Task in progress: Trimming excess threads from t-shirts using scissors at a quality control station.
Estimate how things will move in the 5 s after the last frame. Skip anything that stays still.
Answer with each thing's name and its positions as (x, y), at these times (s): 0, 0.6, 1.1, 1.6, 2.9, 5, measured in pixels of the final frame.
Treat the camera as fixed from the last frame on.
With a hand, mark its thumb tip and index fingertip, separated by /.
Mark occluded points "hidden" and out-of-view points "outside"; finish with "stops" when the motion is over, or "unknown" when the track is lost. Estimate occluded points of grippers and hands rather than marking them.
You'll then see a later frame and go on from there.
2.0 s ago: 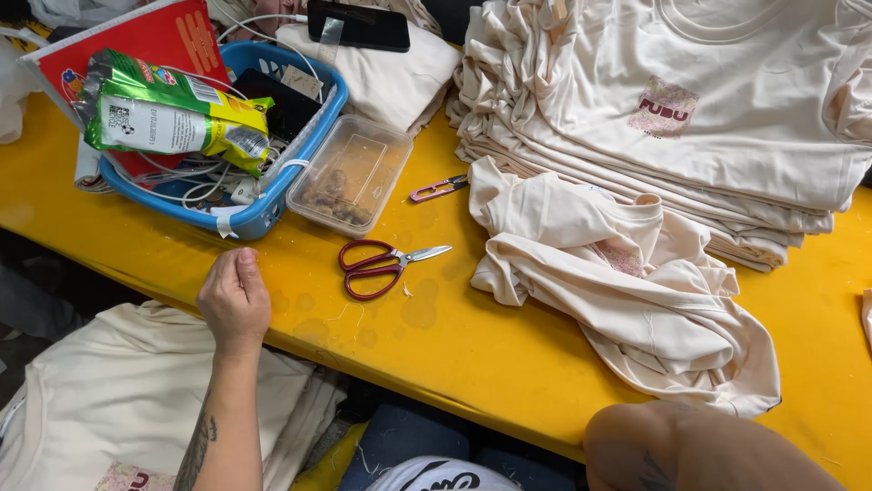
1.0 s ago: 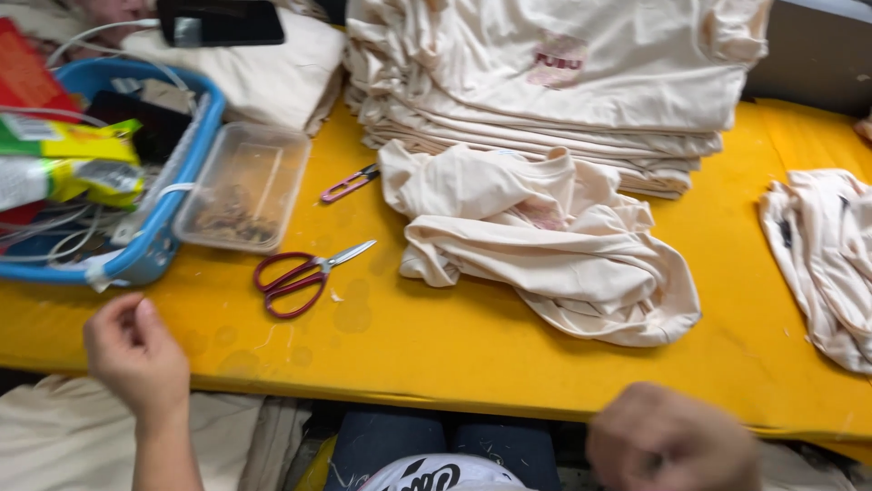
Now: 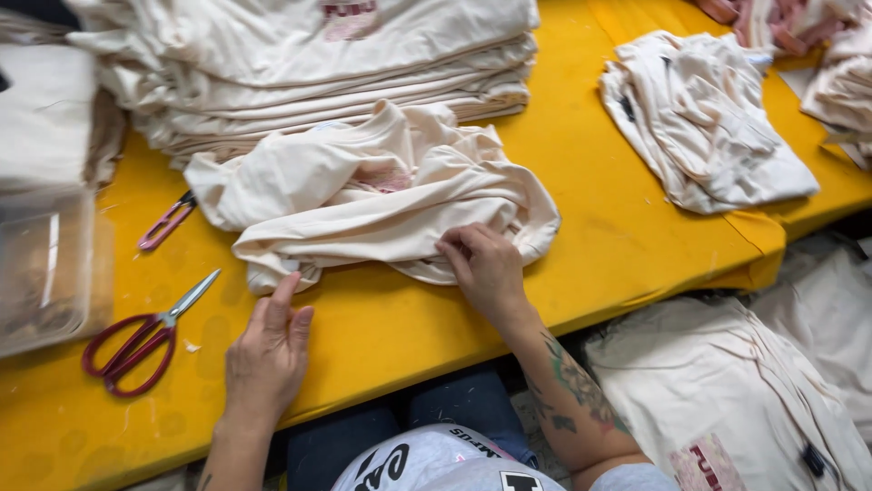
cream FUBU t-shirt: (381, 198) (381, 202) (363, 244) (385, 249) (356, 191) (370, 177)
left hand: (306, 311)/(297, 274) (222, 280)/(257, 286) outside/(60, 258) (132, 291)/(154, 300) outside/(65, 224) (91, 326)/(98, 314)
right hand: (435, 251)/(443, 247) (516, 219)/(524, 212) (576, 242)/(578, 215) (624, 192)/(613, 183) (640, 139)/(603, 144) (435, 82)/(433, 71)

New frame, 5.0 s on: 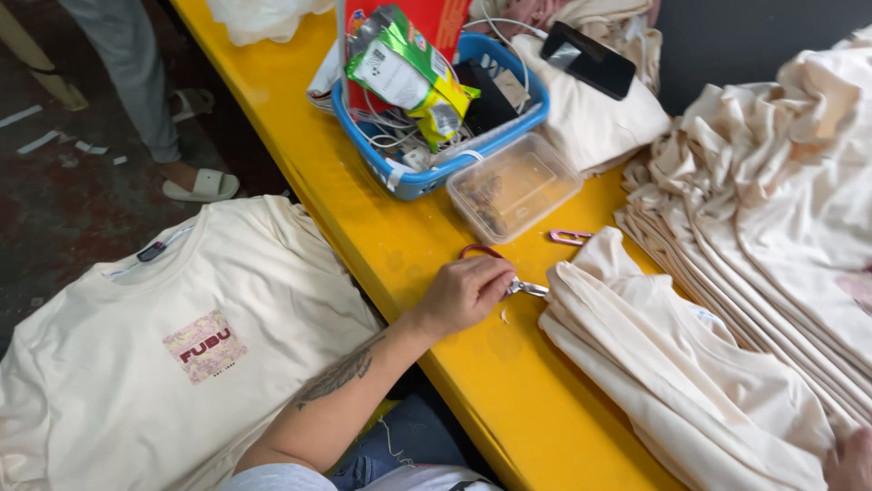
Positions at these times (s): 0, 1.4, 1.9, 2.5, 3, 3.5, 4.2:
cream FUBU t-shirt: (681, 375) (724, 420) stops
green and yellow snack bag: (409, 79) (591, 166) (590, 189) (591, 180) (576, 165) (570, 150) (579, 162)
left hand: (512, 283)/(514, 275) (564, 209)/(569, 201) (515, 215)/(526, 206) (474, 228)/(484, 214) (459, 226)/(464, 216) (465, 230)/(472, 209) (462, 232)/(469, 214)
right hand: (868, 426)/outside (704, 157)/(637, 148) (657, 150)/(607, 150) (672, 139)/(658, 137) (677, 136)/(672, 131) (690, 127)/(682, 124) (671, 120)/(660, 125)

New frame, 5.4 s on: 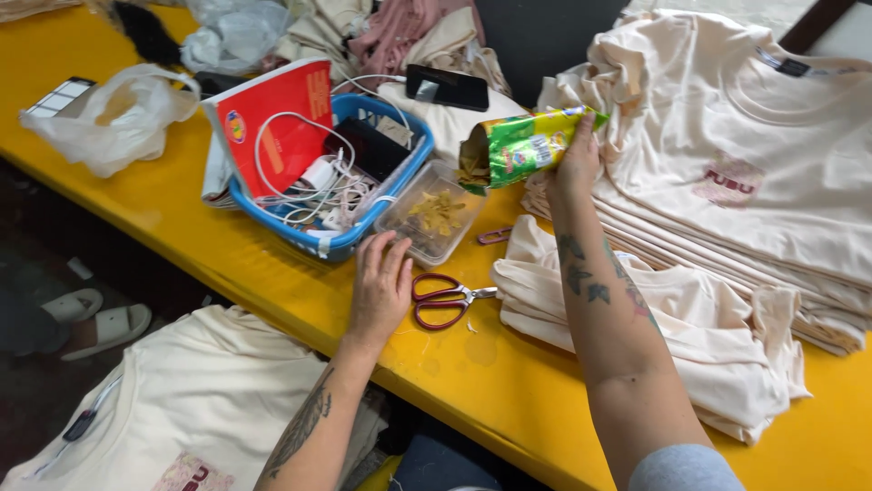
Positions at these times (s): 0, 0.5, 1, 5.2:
green and yellow snack bag: (527, 147) (357, 104) (270, 180) (294, 200)
left hand: (409, 260)/(410, 241) (356, 245)/(356, 223) (394, 213)/(397, 201) unknown
right hand: (590, 108)/(569, 123) (431, 130)/(401, 146) (484, 278)/(453, 274) unknown

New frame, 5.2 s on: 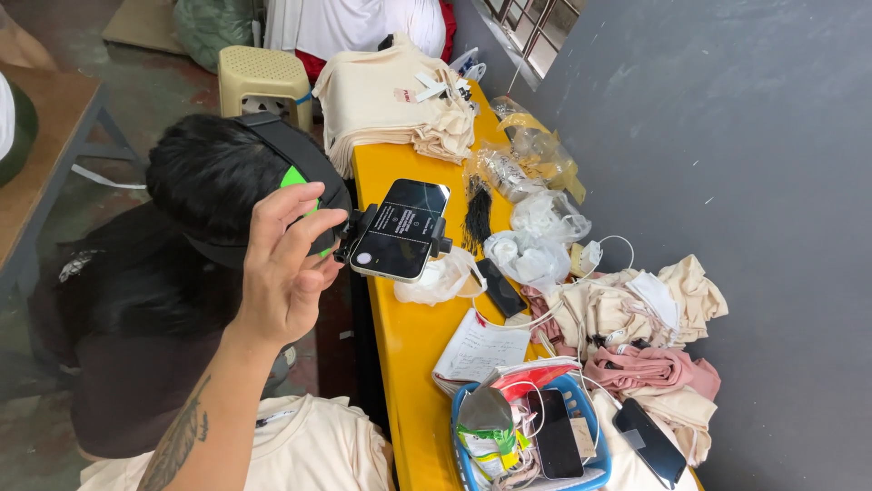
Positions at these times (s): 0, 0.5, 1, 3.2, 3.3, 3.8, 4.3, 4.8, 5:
left hand: (306, 282)/(341, 214) (319, 278)/(346, 216) outside outside outside outside outside outside outside

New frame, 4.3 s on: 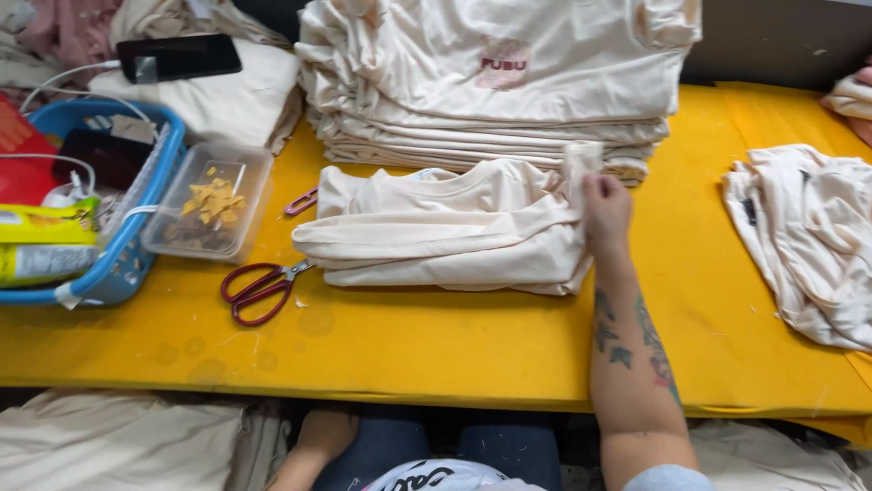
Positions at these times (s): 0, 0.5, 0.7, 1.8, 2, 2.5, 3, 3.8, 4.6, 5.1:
cream FUBU t-shirt: (450, 229) (477, 229) (483, 231) (453, 224) (450, 228) (446, 225) (453, 227) (469, 226) stops
red-handled scissors: (267, 286) (267, 286) (267, 286) (269, 274) (259, 282) (258, 312) (248, 286) (338, 244) (365, 245) (375, 246)
left hand: (356, 416)/(347, 425) (333, 436)/(333, 448) (334, 431)/(344, 439) (272, 301)/(255, 275) (256, 301)/(239, 276) (235, 340)/(230, 320) (285, 308)/(285, 302) (357, 275)/(364, 251) (339, 264)/(356, 232) (350, 256)/(368, 228)
right hand: (588, 176)/(587, 189) (645, 189)/(637, 185) (652, 191)/(642, 189) (634, 190)/(612, 184) (614, 202)/(605, 194) (610, 206)/(590, 198) (605, 207)/(577, 199) (441, 240)/(448, 234) stops

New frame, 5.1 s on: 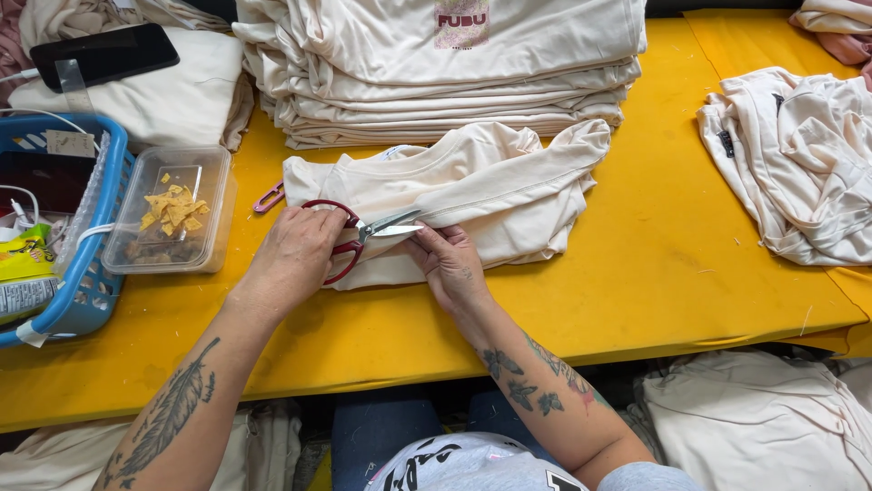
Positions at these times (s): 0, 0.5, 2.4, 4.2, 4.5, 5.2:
cream FUBU t-shirt: (450, 202) (448, 202) hidden (493, 286) (493, 264) (477, 264)
red-handled scissors: (353, 237) (357, 235) (174, 325) stops
left hand: (327, 253)/(341, 221) (329, 246)/(343, 223) (321, 425)/(308, 453) (29, 21)/(35, 37) (52, 31)/outside (256, 208)/(265, 184)

